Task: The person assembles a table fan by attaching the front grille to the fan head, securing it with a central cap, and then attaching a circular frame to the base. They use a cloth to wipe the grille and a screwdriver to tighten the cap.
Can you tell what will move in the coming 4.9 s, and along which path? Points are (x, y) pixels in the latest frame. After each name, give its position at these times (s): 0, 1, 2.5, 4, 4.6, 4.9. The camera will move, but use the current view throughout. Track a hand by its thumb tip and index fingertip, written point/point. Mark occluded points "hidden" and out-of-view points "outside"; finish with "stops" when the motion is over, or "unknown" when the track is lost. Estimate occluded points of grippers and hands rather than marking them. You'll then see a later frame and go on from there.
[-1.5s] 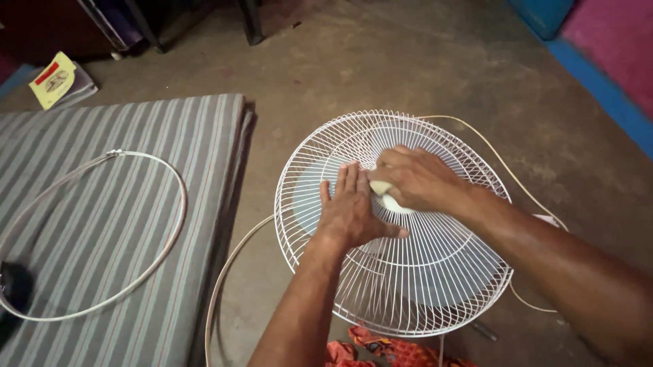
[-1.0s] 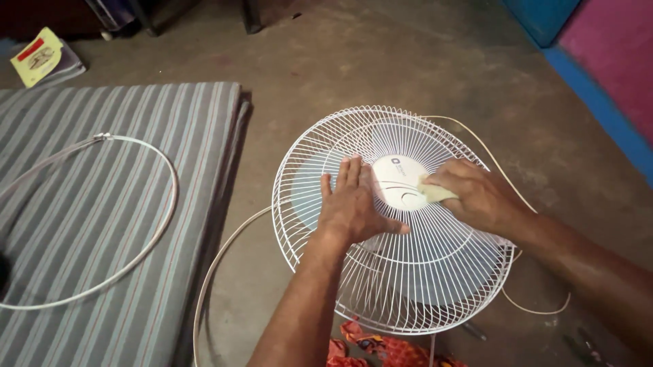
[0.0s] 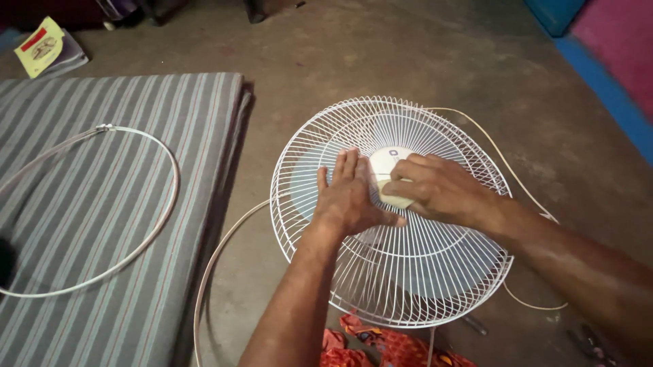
pale yellow wiping cloth: (395, 196) (417, 294) (362, 109) (473, 200) (391, 144) (398, 163)
white wire front fan grille: (392, 204) (396, 202) (396, 194) (411, 201) (406, 204) (407, 190)
left hand: (405, 230)/(360, 155) (395, 196)/(363, 155) (396, 194)/(360, 153) (421, 224)/(407, 187) (432, 227)/(405, 180) (428, 225)/(402, 181)
right hand: (409, 204)/(389, 191) (410, 304)/(400, 294) (363, 117)/(352, 111) (449, 211)/(441, 193) (379, 157)/(372, 148) (397, 167)/(380, 149)

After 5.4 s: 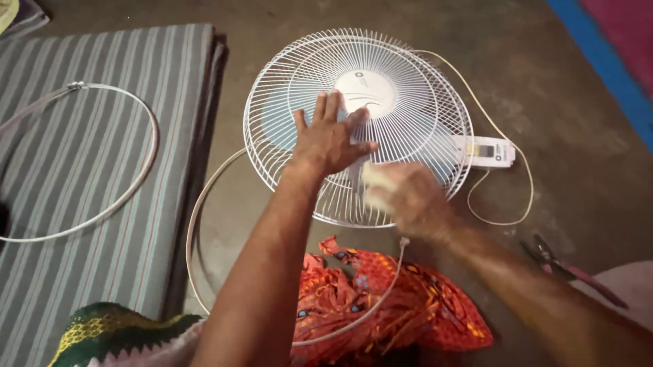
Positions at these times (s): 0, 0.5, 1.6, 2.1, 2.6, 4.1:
pale yellow wiping cloth: (377, 187) (470, 229) (456, 228) stops
white wire front fan grille: (360, 118) (365, 132) (364, 137) (366, 140) (373, 137) (365, 135)
left hand: (377, 150)/(363, 112) (379, 158)/(361, 123) (281, 124)/(255, 115) (247, 135)/(243, 127) (249, 150)/(246, 137) (356, 124)/(336, 99)
right hand: (376, 192)/(371, 193) (480, 190)/(487, 187) (443, 112)/(462, 102) (453, 121)/(468, 117) (474, 105)/(458, 118) (455, 110)/(459, 113)

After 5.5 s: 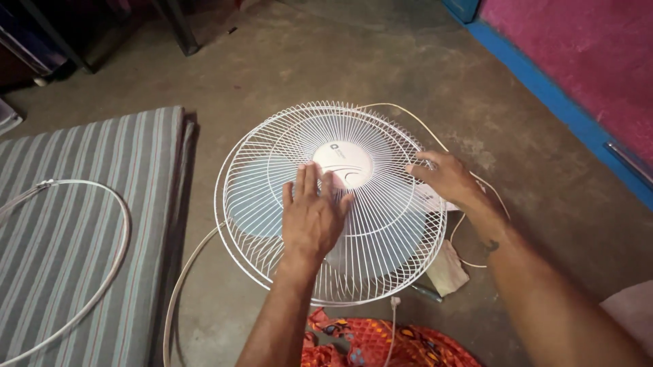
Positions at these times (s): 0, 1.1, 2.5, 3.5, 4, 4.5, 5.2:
white plastic open rim band: (174, 291) (174, 291) (174, 291) (174, 291) (174, 291) (183, 285) (136, 218)
left hand: (350, 194)/(325, 170) (263, 194)/(231, 193) (244, 207)/(226, 199) (239, 200)/(227, 201) (234, 201)/(225, 202) (198, 280)/(183, 293) (92, 276)/(87, 285)
right hand: (408, 167)/(418, 152) (413, 150)/(426, 148) (420, 159)/(419, 159) (423, 157)/(427, 151) (424, 159)/(434, 152) (417, 159)/(435, 143) (410, 136)/(419, 121)

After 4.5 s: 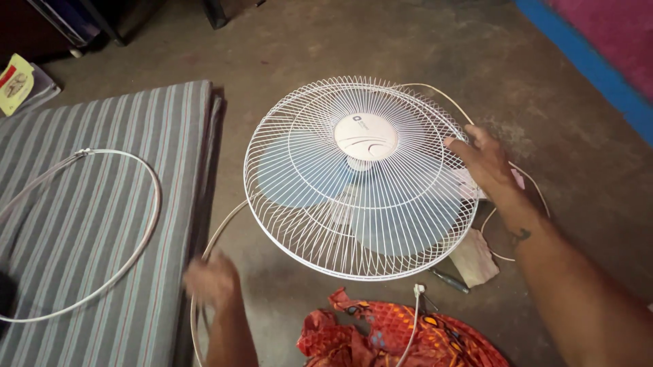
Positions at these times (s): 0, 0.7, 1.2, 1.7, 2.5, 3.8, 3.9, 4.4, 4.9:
white wire front fan grille: (363, 168) (365, 170) (379, 172) (374, 182) (364, 164) stops
white plastic open rim band: (206, 257) (163, 189) (150, 17) outside (369, 72) (303, 78) (299, 79) (274, 94) (265, 101)
left hand: (220, 253)/(205, 264) (122, 242)/(117, 250) outside outside (287, 119)/(298, 112) (262, 120)/(262, 128) (263, 118)/(261, 125) (252, 123)/(254, 129) (252, 124)/(251, 134)
right hand: (449, 142)/(469, 126) (445, 116)/(457, 101) (372, 103)/(379, 63) (360, 170)/(368, 137) (405, 111)/(407, 88) (414, 102)/(419, 111) (412, 103)/(417, 110) (424, 111)/(425, 122) (426, 113)/(421, 125)

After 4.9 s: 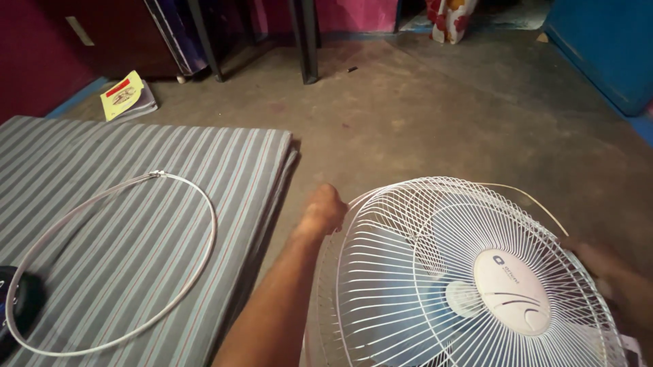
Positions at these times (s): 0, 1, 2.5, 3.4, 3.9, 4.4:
white plastic open rim band: (372, 190) (366, 199) (342, 210) (350, 212) (354, 218) (353, 219)
left hand: (346, 206)/(340, 216) (335, 219)/(334, 220) (321, 284)/(316, 270) (326, 283)/(319, 266) (329, 285)/(328, 269) (321, 285)/(314, 271)
right hand: (558, 240)/(546, 250) (562, 245)/(550, 253) (586, 252)/(572, 245) (616, 278)/(605, 278) outside/(630, 316) outside

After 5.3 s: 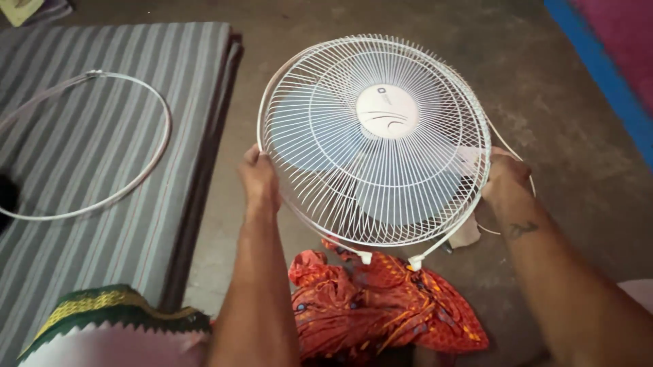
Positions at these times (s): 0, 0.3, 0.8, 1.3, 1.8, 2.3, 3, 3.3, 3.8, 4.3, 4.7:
white plastic open rim band: (267, 88) (265, 88) (265, 102) (257, 121) (263, 138) (262, 149) (267, 157) (271, 160) (272, 161) (275, 163) (274, 146)
left hand: (264, 153)/(268, 141) (264, 154)/(269, 146) (269, 174)/(282, 178) (295, 207)/(308, 206) (303, 201)/(308, 202) (307, 200)/(311, 202) (325, 211)/(327, 215) (343, 212)/(351, 218) (351, 218)/(344, 215) (370, 220)/(345, 214) (372, 203)/(378, 203)
right hand: (492, 154)/(481, 147) (497, 154)/(482, 152) (491, 149)/(486, 160) (483, 141)/(483, 160) (475, 144)/(479, 167) (468, 182)/(468, 183) (436, 222)/(450, 206) (432, 222)/(452, 210) (426, 221)/(429, 217) (422, 218)/(416, 220) (420, 199)/(415, 206)

